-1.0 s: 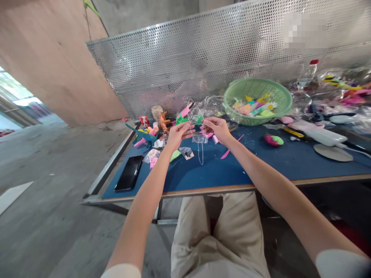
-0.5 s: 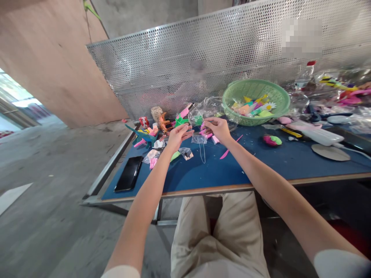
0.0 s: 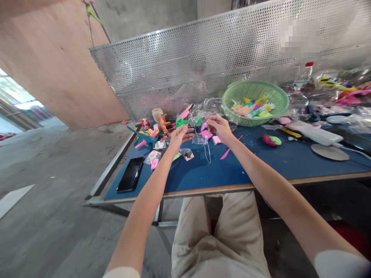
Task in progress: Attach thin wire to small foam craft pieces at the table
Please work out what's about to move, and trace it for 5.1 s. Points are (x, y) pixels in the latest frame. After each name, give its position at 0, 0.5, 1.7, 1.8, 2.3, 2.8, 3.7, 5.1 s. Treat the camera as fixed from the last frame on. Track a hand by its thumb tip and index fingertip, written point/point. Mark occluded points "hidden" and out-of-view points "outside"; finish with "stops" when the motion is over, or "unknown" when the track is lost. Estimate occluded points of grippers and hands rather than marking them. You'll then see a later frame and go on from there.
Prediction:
thin white wire: (205, 143) (197, 138) (188, 137) (188, 137) (187, 137) (185, 132) (188, 123) (179, 127)
left hand: (187, 127)/(189, 124) (182, 126)/(183, 119) (169, 126)/(168, 123) (168, 125)/(168, 123) (163, 122)/(169, 118) (150, 131)/(162, 127) (191, 127)/(192, 127) (182, 124)/(184, 125)
right hand: (207, 121)/(207, 120) (206, 128)/(204, 130) (203, 139)/(201, 134) (201, 141)/(200, 136) (198, 134)/(199, 133) (202, 131)/(201, 129) (195, 131)/(192, 127) (196, 132)/(193, 128)

